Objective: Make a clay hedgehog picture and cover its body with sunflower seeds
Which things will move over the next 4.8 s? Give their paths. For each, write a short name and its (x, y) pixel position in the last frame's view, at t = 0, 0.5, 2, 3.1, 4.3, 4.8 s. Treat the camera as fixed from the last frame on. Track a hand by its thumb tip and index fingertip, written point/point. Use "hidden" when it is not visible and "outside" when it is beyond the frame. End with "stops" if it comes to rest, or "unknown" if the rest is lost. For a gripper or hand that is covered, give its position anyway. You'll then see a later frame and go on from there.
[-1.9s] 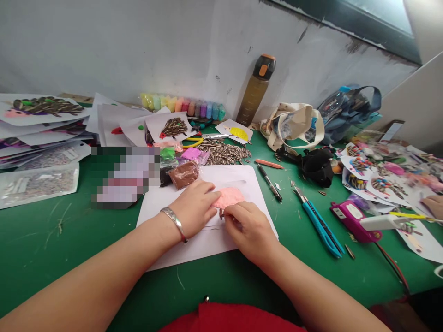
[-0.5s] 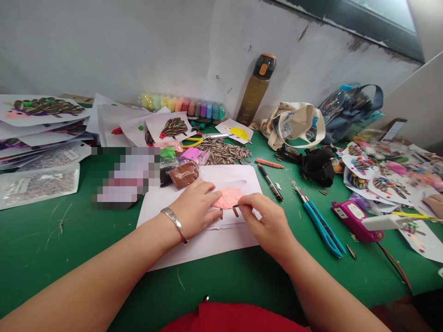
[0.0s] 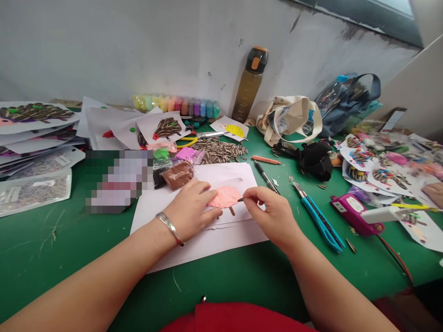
left hand: (221, 209)/(218, 199) (219, 208)/(219, 199) (214, 215)/(218, 201) stops
right hand: (248, 200)/(243, 201) (245, 207)/(239, 209) (244, 196)/(240, 198) (230, 205)/(225, 211) (223, 205)/(216, 211) (223, 205)/(217, 211)

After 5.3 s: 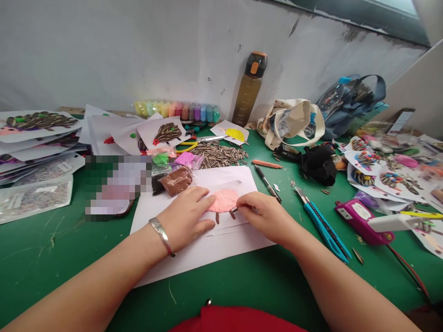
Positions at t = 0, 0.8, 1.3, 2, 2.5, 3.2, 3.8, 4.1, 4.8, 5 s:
striped sunflower seed: (235, 210) (242, 195) (240, 197) (235, 176) (231, 178) (206, 197) (204, 201) stops
left hand: (213, 221)/(217, 204) (211, 213)/(217, 200) (188, 203)/(206, 207) (191, 201)/(205, 204) (196, 201)/(207, 204) (200, 201)/(206, 205) (198, 200)/(206, 205) (198, 204)/(204, 212) (199, 208)/(200, 217) (198, 208)/(200, 216)
right hand: (243, 208)/(238, 213) (249, 195)/(245, 197) (248, 199)/(243, 199) (242, 178)/(237, 178) (240, 179)/(234, 180) (212, 197)/(207, 204) (210, 200)/(208, 208) (209, 200)/(207, 205) (207, 203)/(208, 209) (207, 204)/(208, 209)

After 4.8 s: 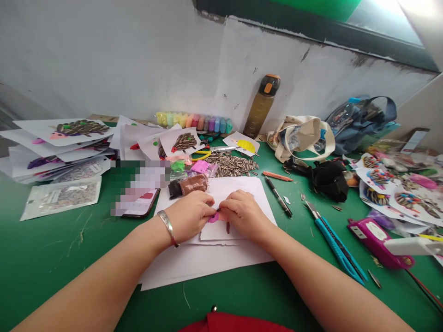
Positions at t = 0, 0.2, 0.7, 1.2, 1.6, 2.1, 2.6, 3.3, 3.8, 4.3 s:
right hand: (221, 210)/(221, 215) (221, 210)/(221, 215) (220, 210)/(220, 214) (224, 210)/(223, 209) (224, 206)/(222, 210) (224, 205)/(223, 211) (223, 206)/(222, 211) (229, 202)/(223, 205) (250, 169)/(245, 172) (251, 169)/(246, 172)

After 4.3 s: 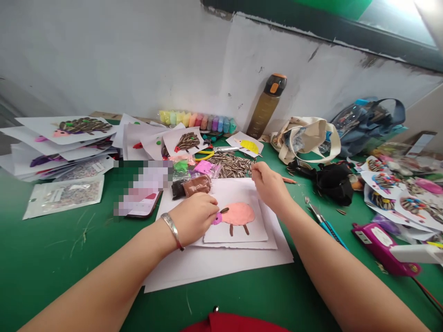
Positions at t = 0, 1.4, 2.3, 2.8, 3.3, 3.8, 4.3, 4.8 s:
striped sunflower seed: (251, 167) (223, 214) (226, 213) stops
right hand: (256, 171)/(250, 174) (225, 215)/(225, 220) (231, 212)/(232, 219) (227, 213)/(231, 223) (228, 213)/(233, 220) (226, 217)/(230, 223) (258, 182)/(251, 187) (262, 172)/(259, 177)

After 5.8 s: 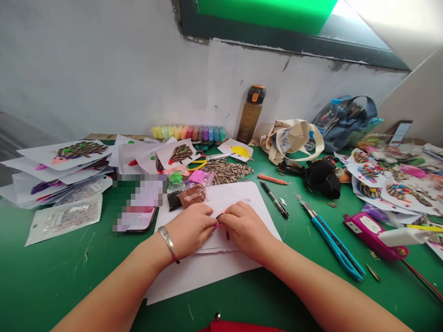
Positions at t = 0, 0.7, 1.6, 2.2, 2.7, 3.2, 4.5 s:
right hand: (226, 222)/(221, 228) (228, 223)/(220, 227) (227, 220)/(230, 227) (226, 219)/(231, 227) (227, 223)/(230, 229) (226, 222)/(230, 228) (250, 178)/(247, 181)

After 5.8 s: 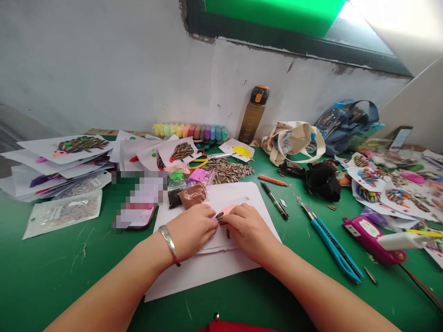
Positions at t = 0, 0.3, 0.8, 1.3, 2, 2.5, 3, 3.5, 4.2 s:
striped sunflower seed: hidden hidden hidden hidden hidden hidden hidden (233, 176) (224, 211)
left hand: (217, 228)/(210, 237) (217, 228)/(210, 237) (217, 229)/(211, 236) (217, 229)/(209, 239) (217, 230)/(213, 238) (215, 228)/(212, 237) (215, 227)/(208, 236) (214, 226)/(211, 235) (215, 223)/(214, 229)
right hand: (228, 223)/(224, 227) (227, 224)/(223, 228) (230, 223)/(228, 227) (229, 224)/(230, 230) (231, 222)/(232, 231) (242, 188)/(238, 193) (234, 177)/(230, 180) (242, 180)/(232, 179) (228, 209)/(228, 213)

